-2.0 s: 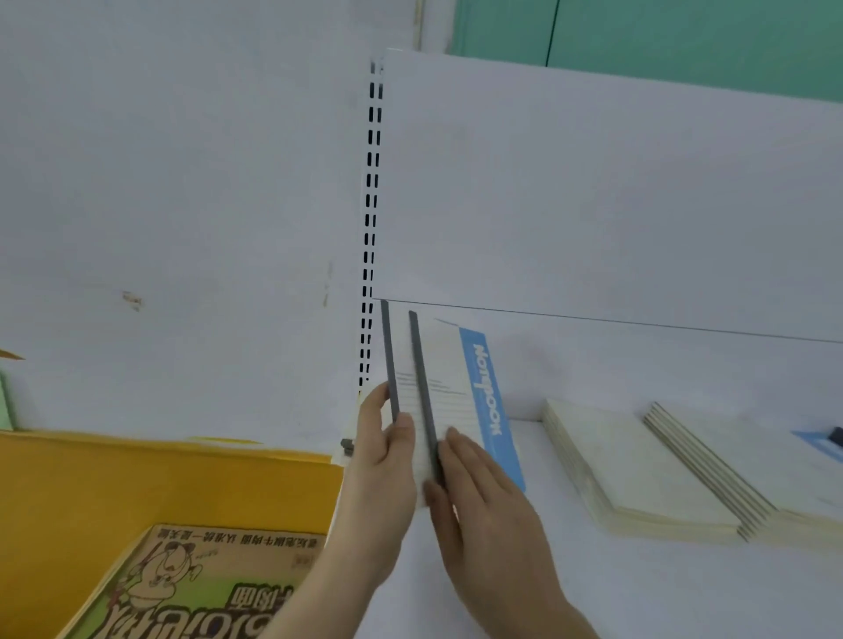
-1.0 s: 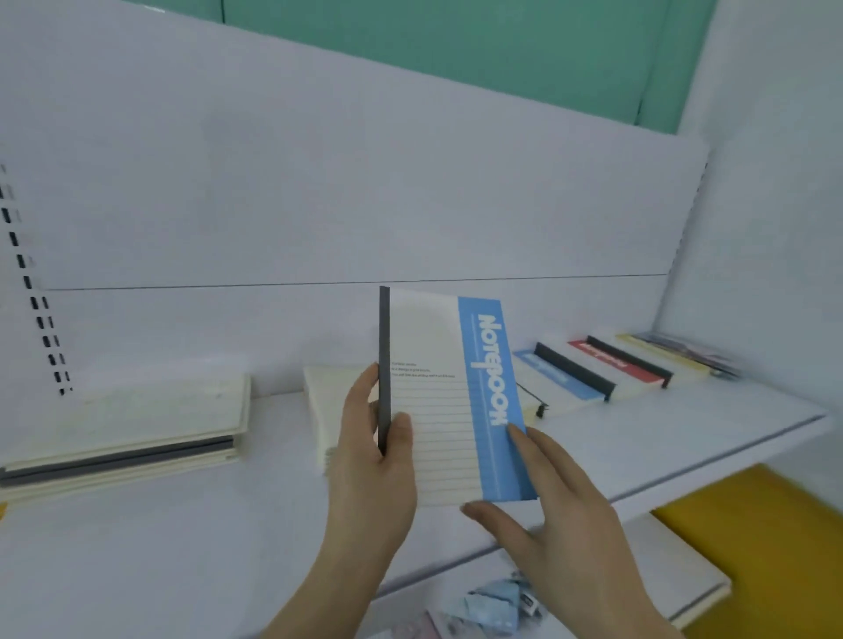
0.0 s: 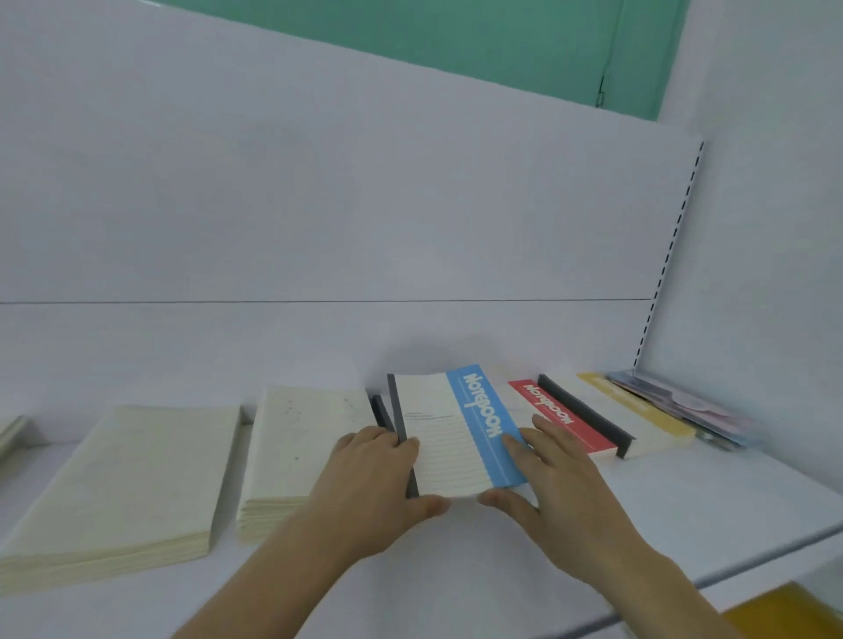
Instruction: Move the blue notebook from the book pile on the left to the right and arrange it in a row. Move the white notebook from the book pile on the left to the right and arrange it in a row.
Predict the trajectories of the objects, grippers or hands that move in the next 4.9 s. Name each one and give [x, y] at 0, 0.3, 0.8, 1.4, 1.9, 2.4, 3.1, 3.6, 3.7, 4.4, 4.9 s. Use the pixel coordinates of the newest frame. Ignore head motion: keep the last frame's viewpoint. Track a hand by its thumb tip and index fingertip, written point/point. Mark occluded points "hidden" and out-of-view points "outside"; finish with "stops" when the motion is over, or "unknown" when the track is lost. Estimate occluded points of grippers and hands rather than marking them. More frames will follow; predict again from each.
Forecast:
blue-striped notebooks: [456, 432] [441, 436] [438, 437] [433, 419] stops
left hand: [450, 494]/[415, 451] [448, 480]/[403, 461] [443, 491]/[405, 457] [450, 446]/[410, 404] [217, 538]/[173, 502] outside outside outside outside outside outside
right hand: [483, 487]/[502, 436] [479, 470]/[477, 425] [493, 480]/[471, 428] [471, 470]/[463, 444] [286, 584]/[303, 515] outside outside outside outside outside outside

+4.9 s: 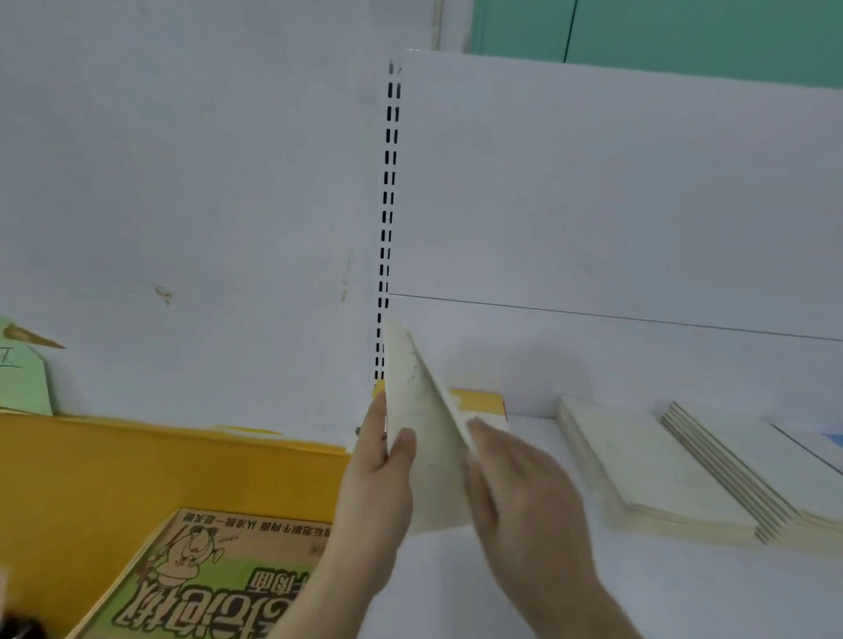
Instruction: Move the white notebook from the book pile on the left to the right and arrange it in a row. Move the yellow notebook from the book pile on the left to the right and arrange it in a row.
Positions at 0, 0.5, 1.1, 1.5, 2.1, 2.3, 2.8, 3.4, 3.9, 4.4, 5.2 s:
white patterned notebook: [444, 393] [531, 426] [674, 439] [660, 456] stops
yellow-striped notebook: [481, 406] [481, 406] [481, 406] [481, 406] [481, 406] [481, 406] [493, 414] [452, 383] [434, 384] [395, 401] [390, 371]
yellow-striped notebook: hidden hidden hidden hidden hidden hidden hidden [484, 414] [484, 414] [471, 422] [450, 397]
left hand: [406, 424]/[400, 379] [503, 431]/[498, 374] [628, 429]/[622, 401] [630, 440]/[601, 425] [680, 497]/[608, 434] [676, 474]/[607, 431] [484, 448]/[449, 415] [436, 407]/[420, 369] [402, 402]/[407, 364] [358, 418]/[359, 377] [418, 425]/[414, 380]
right hand: [475, 453]/[476, 426] [534, 542]/[568, 451] [722, 525]/[728, 437] [718, 516]/[699, 466] [722, 521]/[694, 467] [728, 496]/[698, 442] [565, 453]/[549, 427] [527, 420]/[525, 429] [497, 446]/[494, 406] [482, 453]/[485, 437] [443, 488]/[443, 434]

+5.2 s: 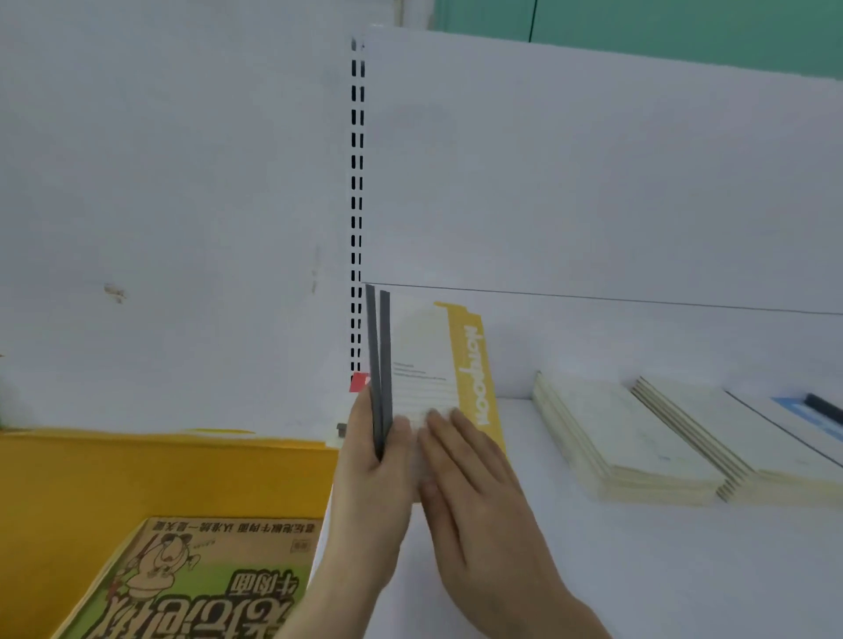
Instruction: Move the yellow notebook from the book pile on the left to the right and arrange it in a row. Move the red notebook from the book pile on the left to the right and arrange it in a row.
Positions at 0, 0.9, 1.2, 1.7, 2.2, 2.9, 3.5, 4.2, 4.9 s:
yellow-striped notebook: [437, 385] outside outside outside outside outside outside outside outside
left hand: [401, 415]/[395, 370] outside outside outside outside outside outside outside outside
right hand: [430, 476]/[427, 422] outside outside outside outside outside outside outside outside

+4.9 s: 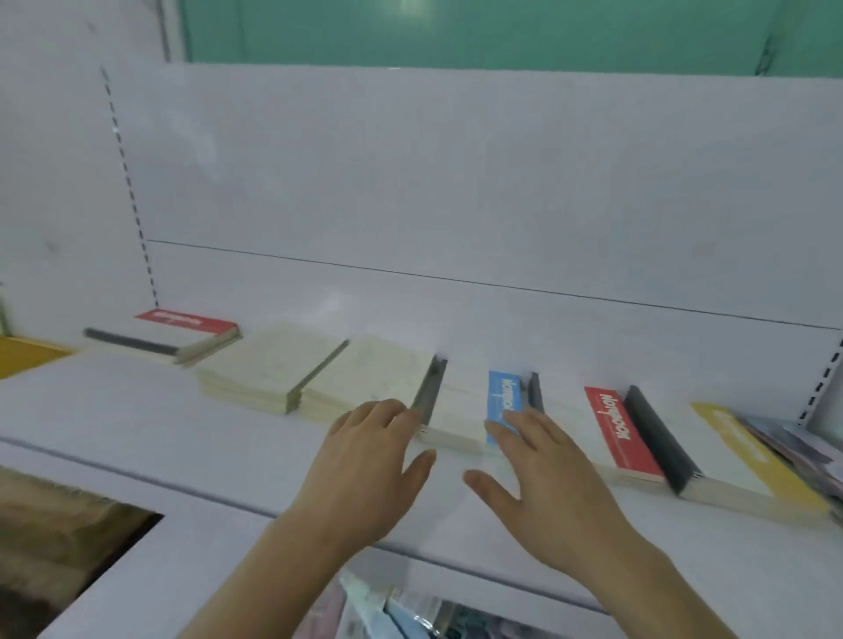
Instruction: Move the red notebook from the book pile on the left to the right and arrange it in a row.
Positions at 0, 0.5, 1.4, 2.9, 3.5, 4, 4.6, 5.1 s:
red-striped notebook: [165, 331] [165, 331] [144, 328] [58, 302] [72, 279] hidden hidden hidden
red-striped notebook: hidden hidden hidden [102, 276] [63, 288] [108, 308] [389, 444] [575, 434]
left hand: [436, 445]/[426, 410] [123, 410]/[119, 364] [98, 353]/[111, 327] [4, 298]/[14, 270] [44, 305]/[38, 266] [92, 315]/[86, 272] [343, 422]/[365, 362] [541, 498]/[546, 409]
right hand: [471, 464]/[482, 408] [142, 416]/[190, 372] [139, 342]/[162, 354] [99, 286]/[109, 308] [32, 331]/[81, 296] [55, 383]/[129, 327] [343, 555]/[458, 485] [568, 508]/[645, 443]

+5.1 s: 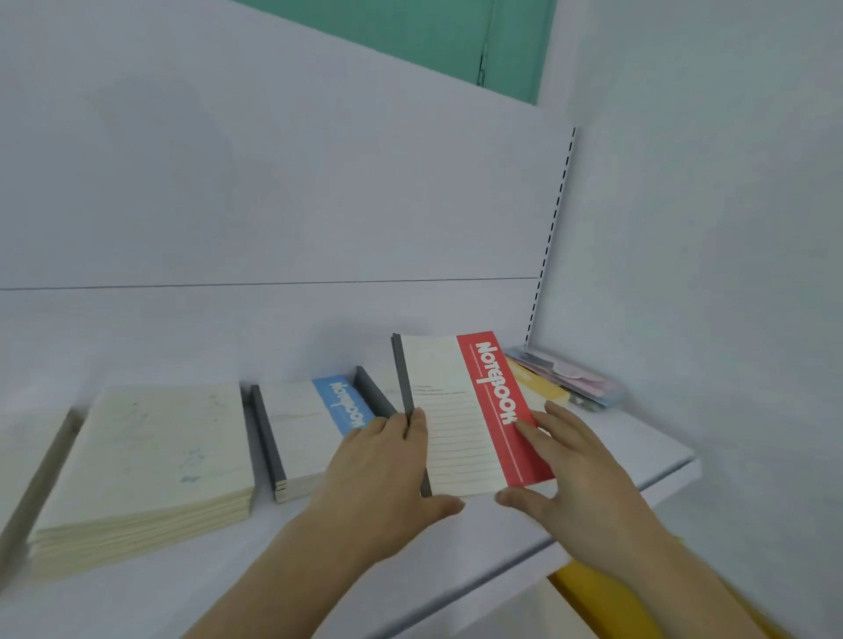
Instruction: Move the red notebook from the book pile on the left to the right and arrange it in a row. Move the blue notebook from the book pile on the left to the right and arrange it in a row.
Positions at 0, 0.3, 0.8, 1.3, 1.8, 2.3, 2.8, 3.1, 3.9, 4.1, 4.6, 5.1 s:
red-striped notebook: [469, 412] [448, 397] [443, 390] stops
left hand: [466, 486]/[433, 400] [449, 448]/[413, 418] [442, 429]/[406, 426] [438, 431]/[402, 422] [413, 412]/[368, 397] [38, 613]/outside outside outside unknown
right hand: [490, 482]/[518, 398] [469, 441]/[474, 378] [470, 424]/[458, 405] [471, 428]/[450, 386] [445, 419]/[427, 384] [158, 614]/[167, 485] outside outside outside unknown

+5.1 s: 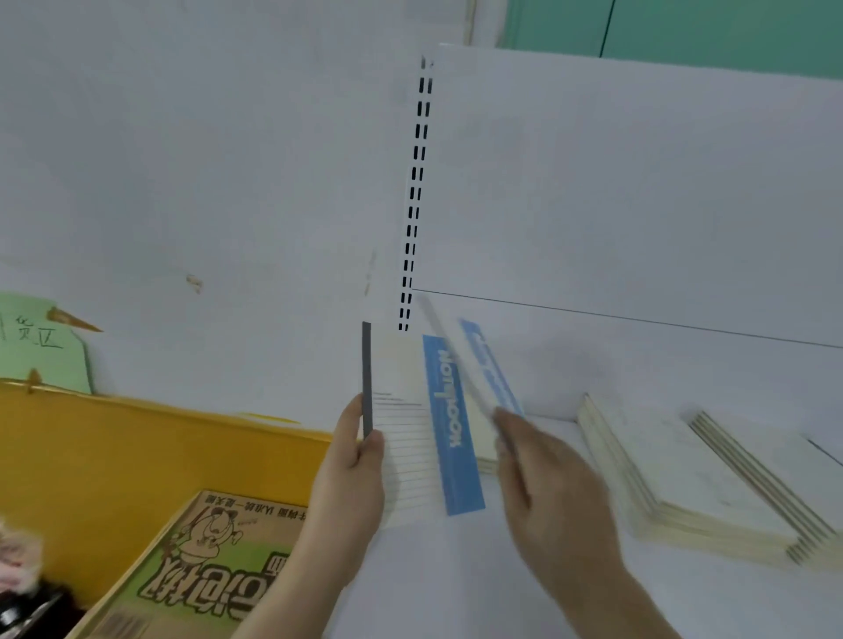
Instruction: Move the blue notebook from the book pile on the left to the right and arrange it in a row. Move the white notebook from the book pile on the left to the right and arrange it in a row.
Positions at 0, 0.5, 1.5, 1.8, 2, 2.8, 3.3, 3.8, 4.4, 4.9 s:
blue-striped notebook: [419, 424] [425, 373] hidden hidden hidden hidden hidden hidden hidden hidden
blue-striped notebook: [474, 369] [468, 405] outside outside outside outside outside outside outside outside
left hand: [374, 425]/[387, 387] [441, 436]/[445, 391] outside outside outside outside outside outside outside outside
right hand: [510, 445]/[506, 415] [463, 552]/[458, 467] outside outside outside outside outside outside outside outside

